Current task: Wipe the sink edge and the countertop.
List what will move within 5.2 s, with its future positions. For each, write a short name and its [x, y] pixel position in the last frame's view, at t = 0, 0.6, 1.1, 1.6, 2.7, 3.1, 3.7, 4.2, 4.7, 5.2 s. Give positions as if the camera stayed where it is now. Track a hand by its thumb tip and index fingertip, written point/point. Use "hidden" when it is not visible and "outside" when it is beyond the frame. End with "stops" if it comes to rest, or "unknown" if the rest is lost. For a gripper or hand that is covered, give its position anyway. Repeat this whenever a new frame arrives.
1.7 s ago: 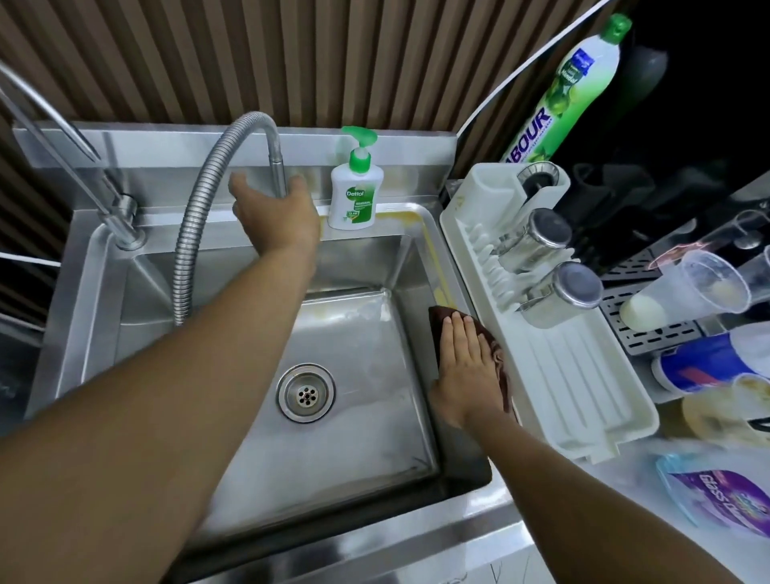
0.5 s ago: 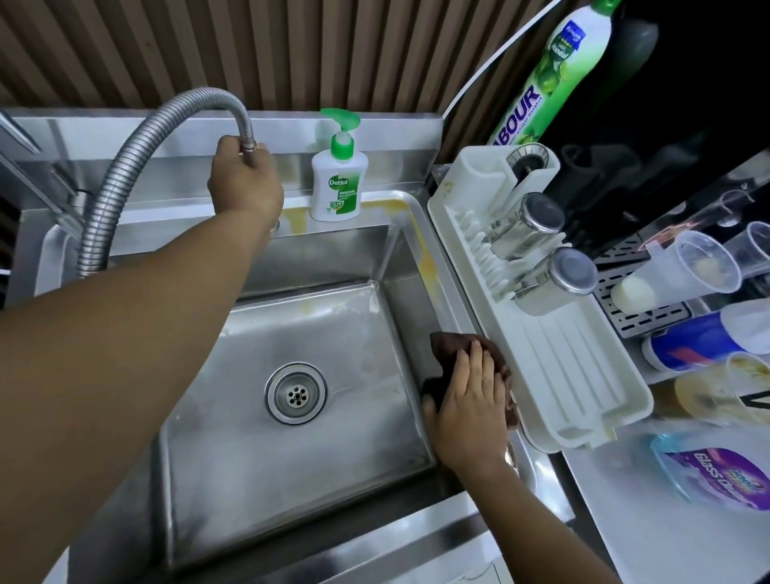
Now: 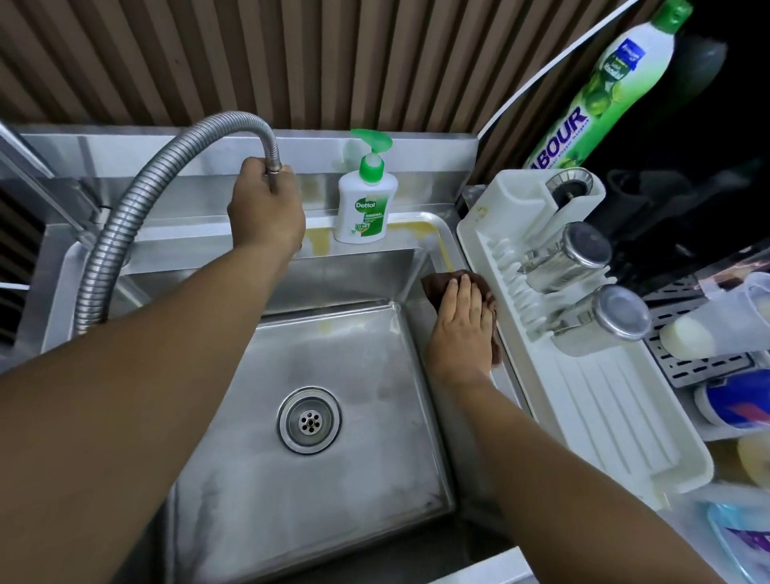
brown cleaning cloth: [457, 299] [435, 249] [471, 349] [490, 397] [466, 353] [494, 434] [461, 319] [434, 252] [450, 296] [493, 421]
left hand: [281, 162]/[285, 176] [283, 162]/[288, 176] [283, 169]/[278, 174] [280, 173]/[274, 177] [283, 175]/[276, 177] stops
right hand: [445, 328]/[460, 289] [416, 285]/[436, 235] [466, 391]/[474, 341] [480, 457]/[489, 392] [459, 415]/[464, 347] [484, 502]/[498, 423] [449, 366]/[465, 313] [411, 286]/[433, 235] [443, 338]/[453, 298] [483, 494]/[494, 420]

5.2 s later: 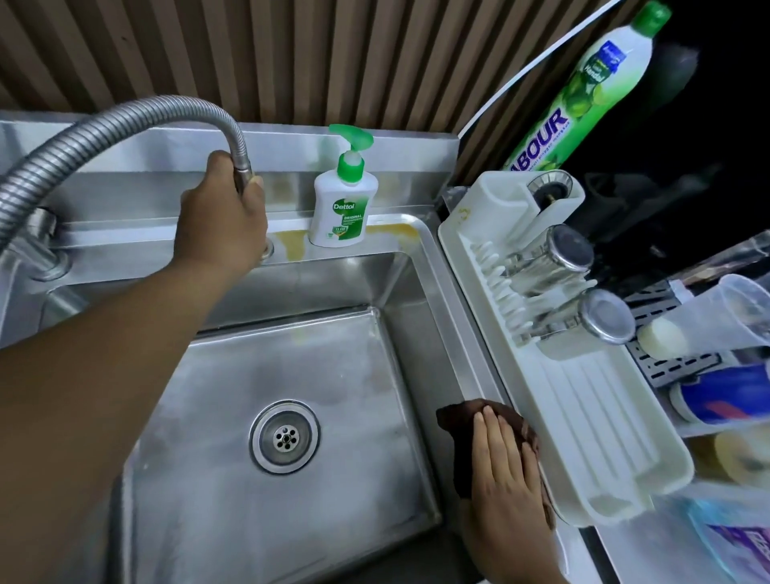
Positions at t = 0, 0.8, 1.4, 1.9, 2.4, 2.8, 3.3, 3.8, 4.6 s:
brown cleaning cloth: [481, 431] [408, 251] [409, 237] [401, 239] [396, 214] [293, 145] [430, 151] [324, 153] [339, 180]
white Dettol soap bottle with green pump: [343, 205] [343, 205] [349, 201] [296, 231] [230, 258] [230, 255] [231, 253] [216, 241] [212, 244]
left hand: [257, 172]/[249, 179] [261, 189]/[238, 178] [365, 204]/[337, 173] [320, 237]/[283, 220] [256, 264]/[212, 258] [259, 260]/[212, 259] [259, 254]/[216, 260] [254, 230]/[208, 250] [250, 256]/[217, 247]
right hand: [474, 509]/[481, 430] [392, 296]/[412, 245] [383, 283]/[417, 237] [388, 280]/[401, 249] [416, 213]/[422, 188] [288, 177]/[284, 118] [423, 148]/[463, 136] [284, 171]/[312, 121] [321, 117]/[354, 185]

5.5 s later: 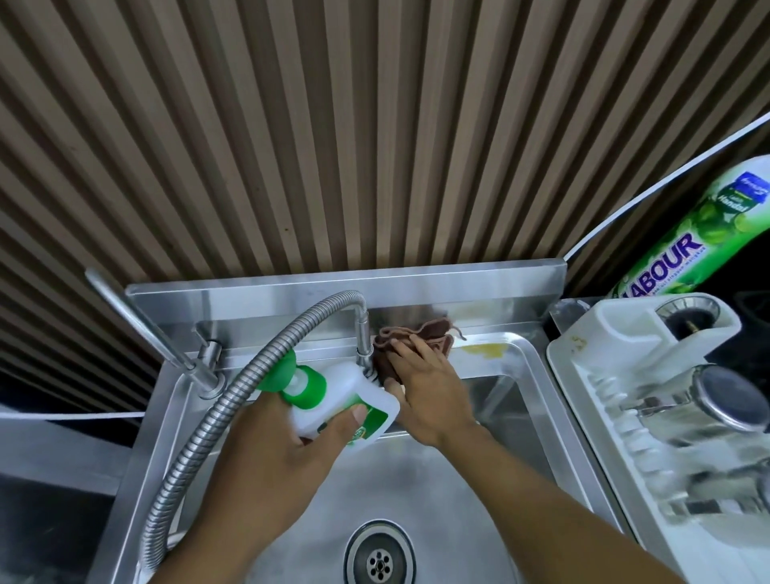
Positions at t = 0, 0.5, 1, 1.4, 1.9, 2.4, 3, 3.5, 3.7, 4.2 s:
brown cleaning cloth: [411, 347] [411, 348] [412, 352] [510, 347] [499, 348] [509, 332] [518, 332] [521, 329] [435, 355] [436, 353]
white Dettol soap bottle with green pump: [334, 399] [335, 399] [337, 400] [341, 397] [347, 395] [347, 390] [348, 390] [347, 394] stops
left hand: [362, 412]/[333, 420] [362, 410]/[336, 402] [365, 412]/[339, 415] [367, 410]/[338, 414] [374, 412]/[345, 416] [373, 405]/[342, 405] [377, 407]/[343, 400] [372, 413]/[339, 406] [374, 411]/[357, 388] [368, 412]/[336, 413]
right hand: [392, 378]/[387, 353] [384, 385]/[374, 351] [382, 396]/[379, 364] [464, 342]/[513, 332] [485, 392]/[473, 356] [459, 349]/[512, 320] [463, 325]/[527, 323] [480, 328]/[531, 326] [394, 390]/[431, 369] [399, 376]/[434, 369]

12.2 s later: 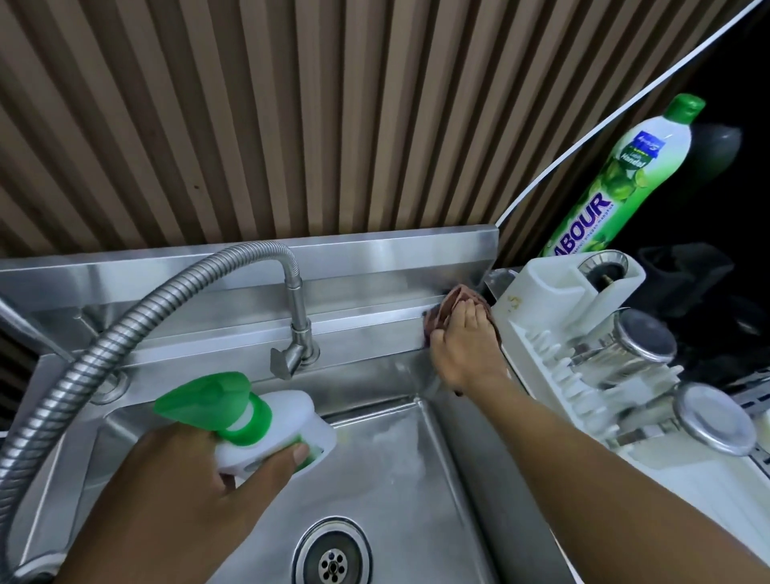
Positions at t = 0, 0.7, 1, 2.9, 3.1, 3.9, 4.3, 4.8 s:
brown cleaning cloth: [457, 313] [347, 334] [454, 304] hidden [399, 372] [518, 302] [447, 344] [448, 347]
white Dettol soap bottle with green pump: hidden [271, 428] [272, 431] [259, 431] [262, 429] [305, 392] [387, 306] [389, 300]
right hand: [441, 326]/[466, 299] [342, 369]/[334, 332] [438, 312]/[473, 292] unknown

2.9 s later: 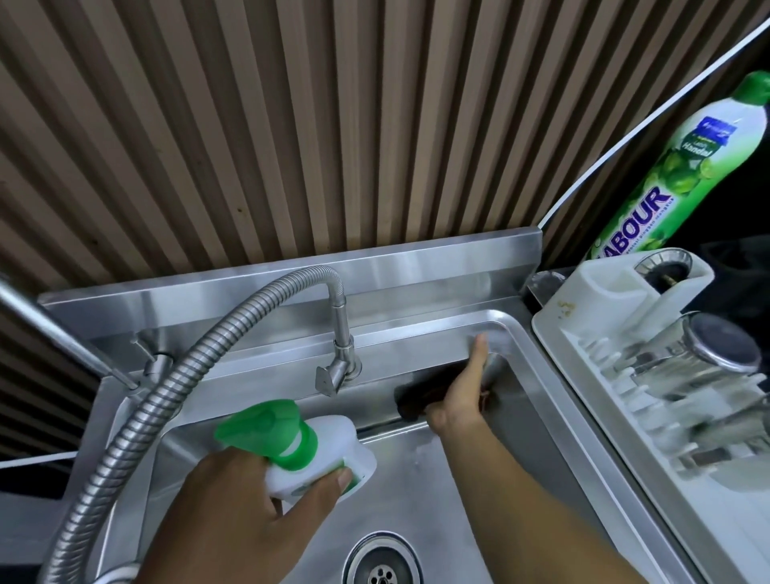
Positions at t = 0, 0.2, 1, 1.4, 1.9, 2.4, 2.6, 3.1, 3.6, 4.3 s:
brown cleaning cloth: hidden [441, 384] [572, 310] [492, 354] [493, 358] [489, 366] [486, 364] [484, 365] [493, 367] [503, 377]
white Dettol soap bottle with green pump: [313, 455] [316, 454] [358, 417] [431, 319] [433, 313] [427, 308] [434, 311] [427, 313] stops
left hand: [349, 473]/[303, 470] [350, 484]/[305, 490] [390, 434]/[337, 434] [452, 320]/[417, 302] [447, 323]/[406, 291] [457, 331]/[399, 291] [445, 323]/[386, 275] [438, 336]/[405, 298] [496, 385]/[470, 366] [521, 375]/[514, 362]

